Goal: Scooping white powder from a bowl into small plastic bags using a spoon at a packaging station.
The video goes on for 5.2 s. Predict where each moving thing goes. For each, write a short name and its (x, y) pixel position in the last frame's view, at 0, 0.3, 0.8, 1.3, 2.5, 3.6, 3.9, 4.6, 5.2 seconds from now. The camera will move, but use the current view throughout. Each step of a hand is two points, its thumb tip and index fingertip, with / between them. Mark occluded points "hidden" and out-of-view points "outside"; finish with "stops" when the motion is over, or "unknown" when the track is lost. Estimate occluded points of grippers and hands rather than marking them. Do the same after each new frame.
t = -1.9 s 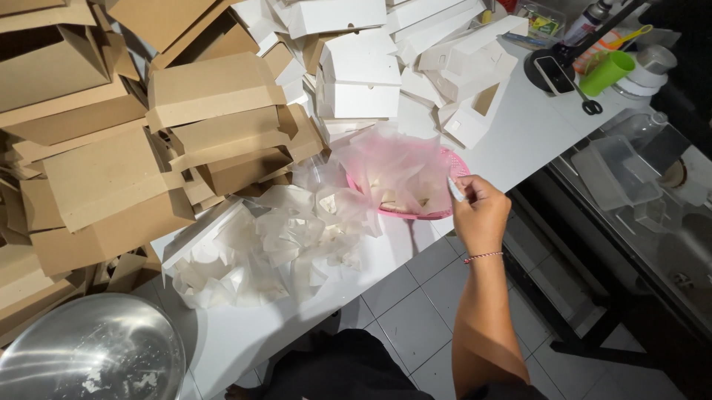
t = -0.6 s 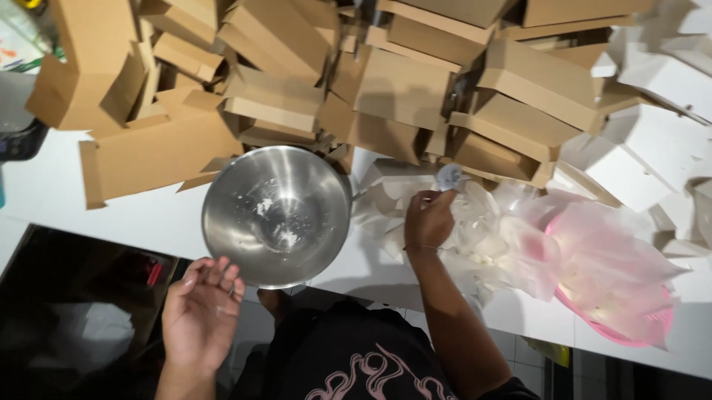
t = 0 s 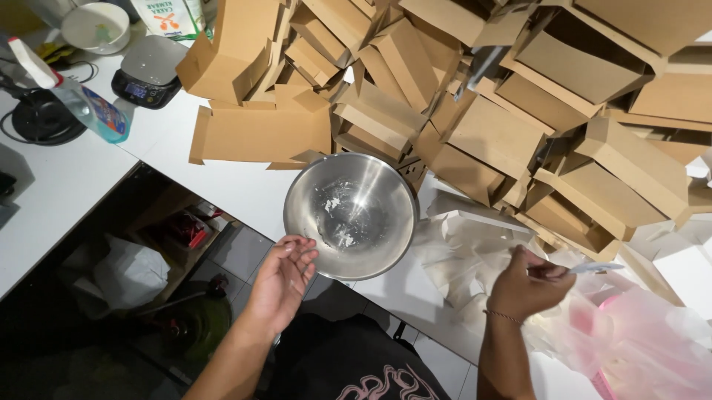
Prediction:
metal spoon: (585, 269) (581, 261) (426, 230) (449, 222) (369, 109) (358, 99) (323, 111) (354, 182) (343, 193)
small translucent plastic bag: (487, 256) (474, 279) (355, 243) (328, 172) (338, 175) (337, 170) (326, 160) (267, 170) (264, 183)
left hand: (295, 247)/(301, 242) (357, 265)/(377, 267) (330, 220)/(339, 217) (305, 148)/(310, 145) (322, 173)/(336, 185) (323, 151)/(346, 167) (320, 130)/(343, 149) (238, 137)/(266, 155) (223, 158)/(260, 181)
right hand: (527, 251)/(544, 274) (503, 260)/(541, 287) (380, 253)/(399, 257) (398, 230)/(418, 240) (356, 161)/(367, 147) (367, 149)/(367, 137) (333, 149)/(340, 135) (367, 185)/(369, 181) (355, 181)/(355, 186)

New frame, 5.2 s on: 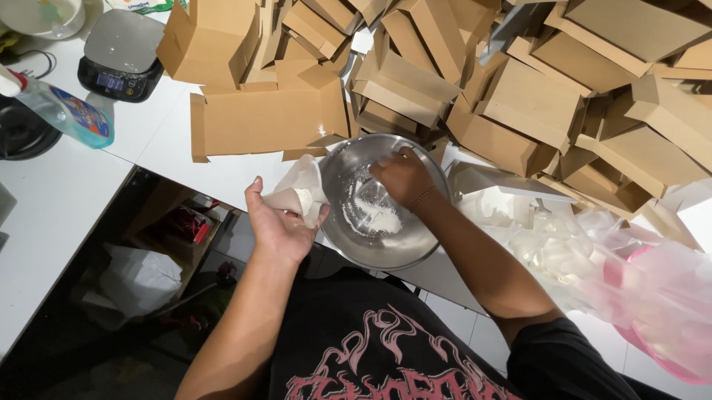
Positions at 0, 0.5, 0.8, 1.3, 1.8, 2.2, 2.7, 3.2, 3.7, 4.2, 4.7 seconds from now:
metal spoon: (368, 183) (375, 192) (379, 207) (403, 190) (365, 221) (353, 208) (415, 206) (418, 186) (396, 169) (389, 182) (366, 187)
small translucent plastic bag: (299, 192) (316, 203) (315, 196) (321, 179) (299, 154) (303, 151) (355, 173) (372, 184) (368, 179) (297, 153) (317, 184)
left hand: (257, 173)/(289, 187) (277, 175)/(307, 188) (278, 170)/(309, 184) (288, 148)/(320, 167) (267, 107)/(297, 144) (272, 116)/(298, 139) (323, 132)/(336, 154) (344, 145)/(352, 167) (338, 138)/(358, 161) (251, 123)/(283, 151) (271, 161)/(301, 177)
right hand: (380, 169)/(380, 174) (391, 175)/(392, 179) (393, 189)/(389, 192) (422, 194)/(423, 199) (386, 229)/(381, 230) (366, 219)/(364, 216) (435, 223)/(431, 221) (442, 198)/(437, 194) (417, 171)/(416, 178) (407, 189)/(404, 188) (379, 187)/(372, 177)

